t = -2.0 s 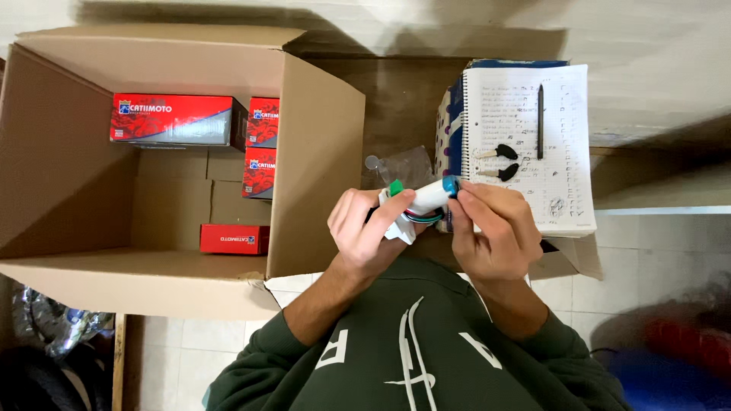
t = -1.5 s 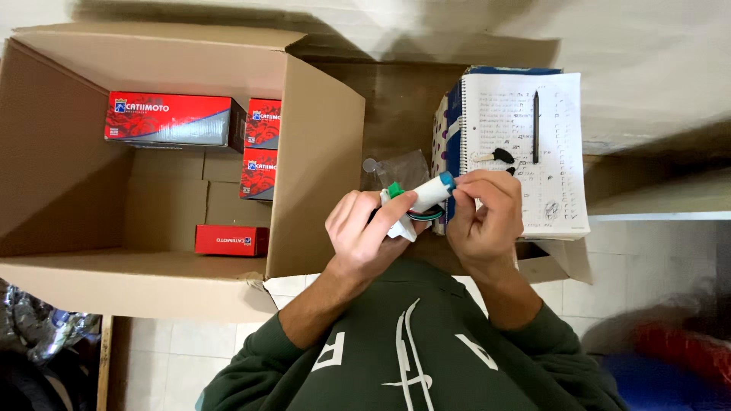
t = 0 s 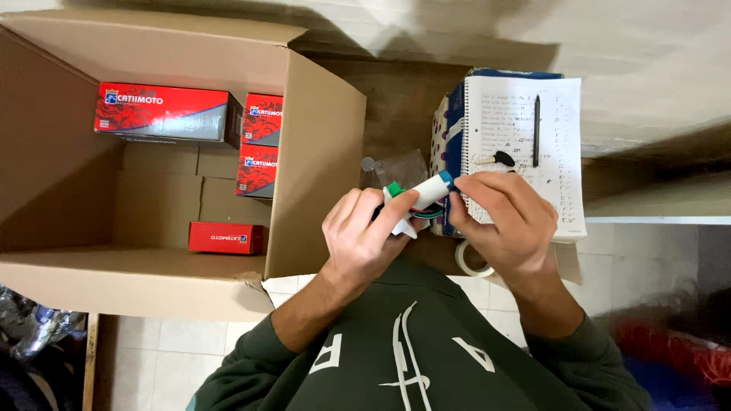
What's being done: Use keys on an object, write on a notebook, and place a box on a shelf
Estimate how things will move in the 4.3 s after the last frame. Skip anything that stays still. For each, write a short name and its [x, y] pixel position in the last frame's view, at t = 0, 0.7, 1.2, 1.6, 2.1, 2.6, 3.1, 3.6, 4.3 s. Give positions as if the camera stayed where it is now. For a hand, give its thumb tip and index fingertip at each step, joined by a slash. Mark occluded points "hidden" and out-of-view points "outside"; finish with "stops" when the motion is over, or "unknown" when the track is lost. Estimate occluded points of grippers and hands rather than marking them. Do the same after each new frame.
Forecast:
white ignition switch with blue cap and wires: [412, 201] [415, 199] [415, 208] [417, 205] [410, 209] [417, 216] [422, 228] [411, 235] [410, 240]
left hand: [407, 205]/[413, 198] [414, 205]/[417, 199] [412, 213]/[416, 204] [414, 209]/[418, 204] [406, 216]/[411, 208] [410, 224]/[420, 217] [418, 232]/[423, 227] [409, 241]/[415, 232] [403, 237]/[413, 239]
right hand: [457, 185]/[457, 185] [466, 177]/[469, 184] [455, 199]/[461, 189] [463, 186]/[462, 187] [468, 185]/[462, 183] [456, 201]/[456, 204] [470, 212]/[458, 201] [449, 253]/[455, 230] [443, 264]/[458, 235]

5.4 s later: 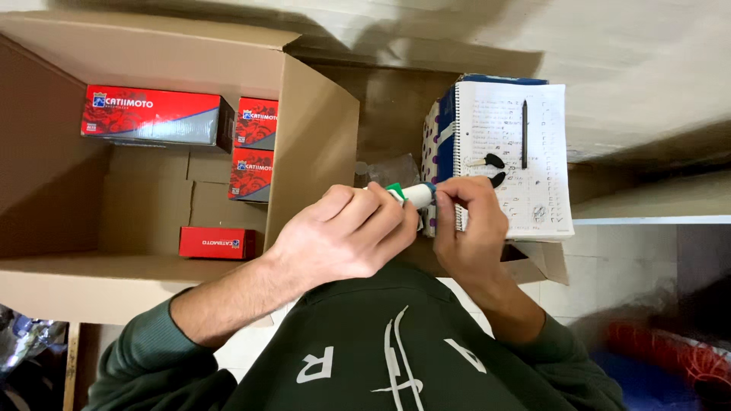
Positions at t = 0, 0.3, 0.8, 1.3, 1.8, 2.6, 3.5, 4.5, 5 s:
white ignition switch with blue cap and wires: [402, 199] [397, 216] [379, 220] [370, 223] [417, 239] [406, 261] [410, 197] [395, 204] [408, 221]
clear plastic bag: [389, 171] [389, 171] [389, 171] [389, 171] [389, 171] [391, 179] [394, 149] [396, 203] [410, 221]
left hand: [383, 197]/[396, 208] [386, 221]/[397, 226] [377, 230]/[380, 218] [390, 238]/[372, 211] [394, 232]/[409, 234] [366, 172]/[376, 161] [396, 171]/[401, 166] [375, 185]/[379, 185] [376, 215]/[401, 167]
right hand: [443, 189]/[444, 191] [478, 160]/[468, 159] [471, 190]/[457, 205] [428, 216]/[417, 213] [413, 253]/[411, 206] [391, 293]/[391, 265] [408, 216]/[405, 173] [410, 228]/[423, 231] [423, 227]/[439, 225]

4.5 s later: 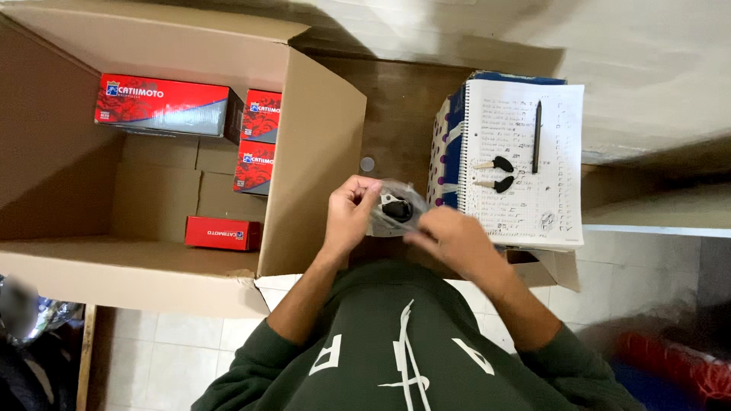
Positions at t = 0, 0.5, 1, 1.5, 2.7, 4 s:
white ignition switch with blue cap and wires: [396, 209] [406, 230] [397, 248] [400, 252] [402, 268] [414, 264]
clear plastic bag: [396, 208] [407, 230] [402, 256] [408, 257] [405, 274] [416, 267]
pair of black-headed keys: [498, 174] [498, 174] [498, 174] [522, 193] [420, 268] hidden
left hand: [377, 189]/[381, 188] [372, 223]/[403, 173] [422, 256]/[415, 226] [423, 260]/[420, 237] [416, 299]/[421, 253] [411, 239]/[425, 240]
right hand: [411, 234]/[424, 237] [421, 236]/[437, 235] [512, 191]/[506, 161] [522, 189]/[526, 189] [420, 277]/[421, 265] [432, 291]/[434, 240]

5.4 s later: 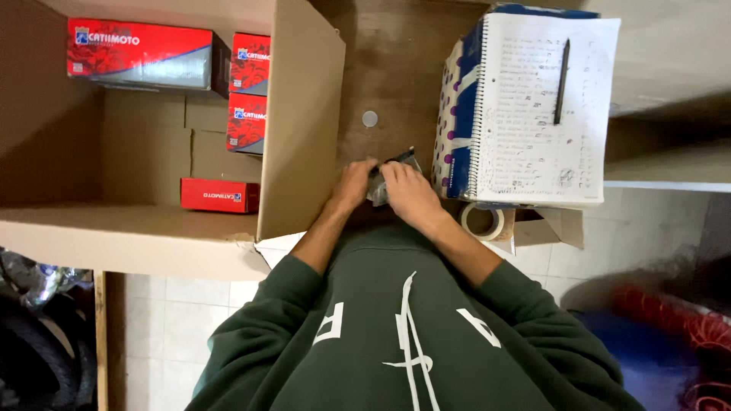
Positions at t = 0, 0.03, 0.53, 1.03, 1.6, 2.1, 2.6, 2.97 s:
clear plastic bag: [380, 190] [380, 190] [386, 188] [382, 188] [390, 192] [399, 196] stops
small black product box: [397, 167] [397, 167] [399, 183] [394, 185] [395, 192] [396, 199] stops
left hand: [375, 169]/[382, 171] [375, 170]/[382, 171] [374, 177]/[385, 167] [362, 180]/[367, 182] [379, 215]/[383, 183] [392, 253]/[412, 172] [303, 330]/[277, 300] outside
right hand: [394, 190]/[384, 170] [393, 190]/[383, 169] [401, 204]/[393, 183] [400, 195]/[394, 193] [423, 212]/[409, 193] [404, 213]/[425, 167] [279, 324]/[289, 328] outside

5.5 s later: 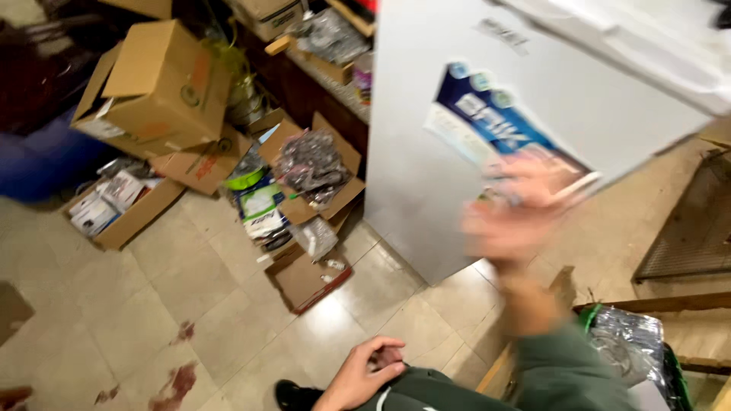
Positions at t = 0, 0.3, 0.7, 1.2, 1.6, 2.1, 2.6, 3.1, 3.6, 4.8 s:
left hand: [404, 363]/[407, 347] [332, 356]/[321, 327] [127, 405]/[125, 397] outside outside outside outside outside outside outside
right hand: [505, 228]/[508, 236] [281, 201]/[281, 193] [142, 268]/[140, 269] outside outside outside outside outside outside outside

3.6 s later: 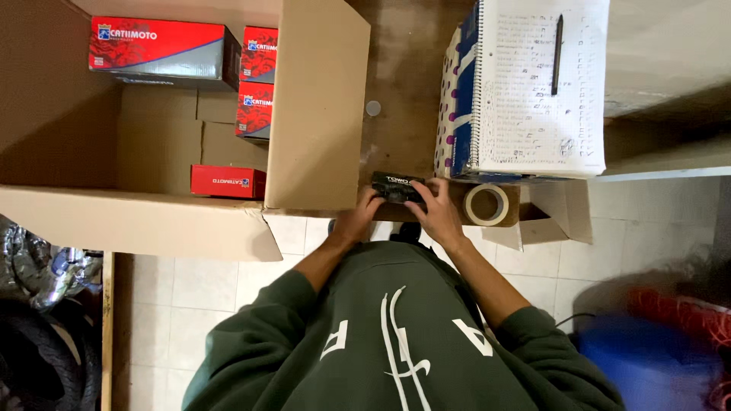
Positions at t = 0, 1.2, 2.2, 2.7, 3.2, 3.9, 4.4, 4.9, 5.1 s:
small black product box: [399, 188] [403, 196] [434, 241] [439, 217] [424, 219] [404, 215] [406, 208] stops
black pen: [556, 55] [556, 55] [556, 55] [556, 55] [554, 68] [580, 72] [585, 58] [586, 65] [595, 69]
left hand: [382, 205]/[385, 194] [398, 204]/[394, 192] [418, 217]/[422, 223] [418, 197]/[423, 203] [401, 201]/[404, 202] [390, 198]/[393, 206] stops
right hand: [409, 200]/[414, 182] [407, 216]/[416, 205] [716, 189]/outside outside [590, 45]/[570, 46] [566, 58]/[561, 57] [559, 47]/[560, 43] [559, 54]/[560, 48] [563, 56]/[566, 54]

